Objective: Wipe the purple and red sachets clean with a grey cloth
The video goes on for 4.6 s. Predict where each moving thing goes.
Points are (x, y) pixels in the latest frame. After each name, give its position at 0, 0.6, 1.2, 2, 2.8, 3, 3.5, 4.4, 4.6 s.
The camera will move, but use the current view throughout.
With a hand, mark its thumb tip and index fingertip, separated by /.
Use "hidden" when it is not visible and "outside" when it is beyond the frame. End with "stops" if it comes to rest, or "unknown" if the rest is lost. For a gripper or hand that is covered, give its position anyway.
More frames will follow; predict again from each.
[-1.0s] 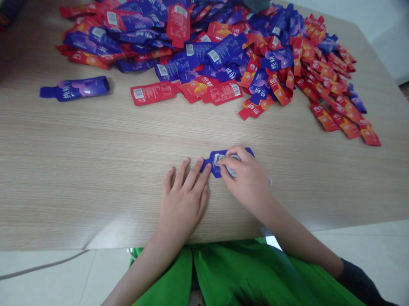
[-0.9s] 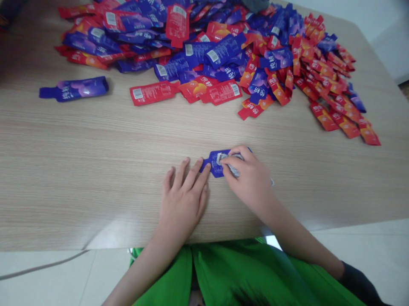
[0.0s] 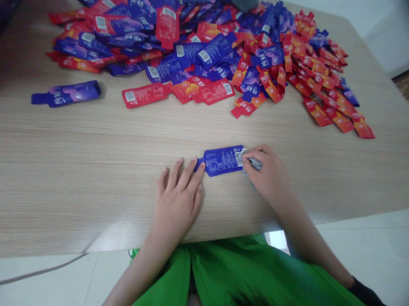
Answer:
light grey cloth: (254, 162) (222, 171) (237, 164) (262, 160) (238, 171) (249, 168) (258, 166) (225, 178) (239, 175)
right hand: (246, 160)/(242, 160) (216, 168)/(212, 170) (231, 162)/(227, 164) (252, 156)/(248, 157) (230, 167)/(227, 168) (241, 165)/(237, 166) (250, 164)/(247, 164) (219, 176)/(215, 179) (232, 172)/(228, 174)

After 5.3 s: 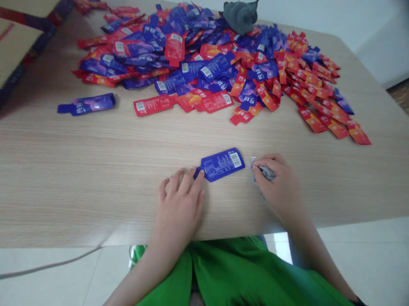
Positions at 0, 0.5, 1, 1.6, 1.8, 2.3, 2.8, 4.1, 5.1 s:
light grey cloth: (265, 172) (264, 174) (247, 176) (234, 169) (225, 173) (226, 175) (230, 168) (237, 173) (235, 174)
purple sachet: (220, 165) (220, 166) (200, 169) (199, 170) (198, 170) (199, 170) (200, 170) (217, 179) (221, 179)
left hand: (199, 191)/(203, 174) (206, 179)/(220, 165) (202, 178)/(202, 164) (199, 181)/(194, 158) (199, 179)/(192, 157) (199, 179)/(193, 158) (199, 179)/(192, 158) (214, 196)/(210, 177) (217, 182)/(209, 160)
right hand: (255, 167)/(252, 167) (255, 169)/(252, 169) (238, 172)/(234, 173) (226, 167)/(221, 166) (220, 170)/(215, 171) (221, 172)/(217, 172) (224, 166)/(220, 168) (230, 171)/(224, 167) (228, 173)/(222, 175)

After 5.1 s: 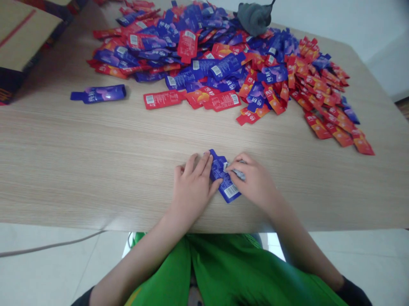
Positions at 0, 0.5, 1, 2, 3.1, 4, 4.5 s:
light grey cloth: (238, 173) (246, 185) (255, 195) (232, 177) (222, 166) (235, 191) (242, 201)
left hand: (220, 179)/(213, 157) (219, 180)/(214, 157) (218, 182)/(214, 158) (219, 181)/(211, 157) (223, 186)/(211, 157) (226, 196)/(211, 156) (224, 196)/(211, 156)
right hand: (231, 171)/(225, 172) (238, 183)/(232, 187) (245, 192)/(241, 199) (226, 176)/(222, 179) (217, 164)/(213, 168) (228, 192)/(226, 195) (236, 201)/(232, 203)

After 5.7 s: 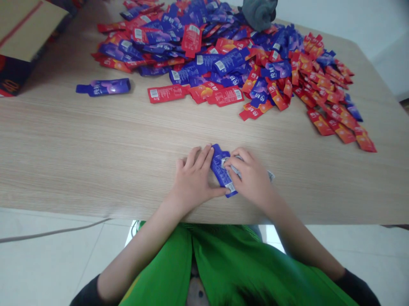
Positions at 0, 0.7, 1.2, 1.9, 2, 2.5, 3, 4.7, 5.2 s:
light grey cloth: (234, 167) (252, 197) (221, 153) (239, 190) (245, 194) (228, 163) (258, 198) hidden hidden
right hand: (230, 166)/(225, 168) (245, 195)/(241, 201) (218, 158)/(211, 150) (239, 193)/(232, 193) (245, 195)/(236, 198) (225, 163)/(218, 161) (245, 185)/(244, 183) (231, 9)/(237, 4) (211, 22)/(215, 13)

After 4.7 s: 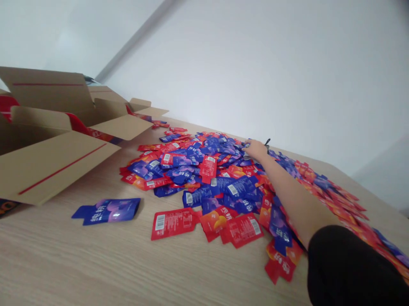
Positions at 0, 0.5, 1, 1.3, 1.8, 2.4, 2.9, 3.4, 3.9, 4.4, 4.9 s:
light grey cloth: hidden hidden (309, 295) outside outside outside outside outside outside outside outside
purple sachet: hidden hidden (270, 275) outside outside outside outside outside outside outside outside
right hand: (242, 148)/(245, 145) (227, 154)/(230, 149) (288, 269)/(276, 260) outside outside outside outside outside outside outside outside

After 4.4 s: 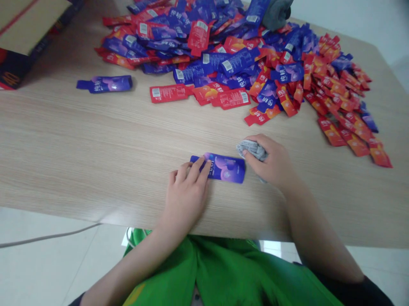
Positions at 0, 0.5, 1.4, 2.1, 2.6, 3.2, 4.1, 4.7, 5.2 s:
light grey cloth: (253, 150) (252, 147) (251, 162) (227, 152) (224, 158) (224, 158) (246, 159) (256, 163) (264, 165)
left hand: (206, 180)/(211, 163) (207, 189)/(211, 169) (215, 188)/(213, 165) (213, 185)/(215, 168) stops
right hand: (245, 152)/(243, 145) (245, 146)/(244, 138) (244, 164)/(243, 162) (222, 153)/(217, 141) (218, 158)/(214, 150) (218, 159)/(214, 156) (241, 158)/(237, 156) (252, 161)/(247, 160) (258, 163)/(253, 162)

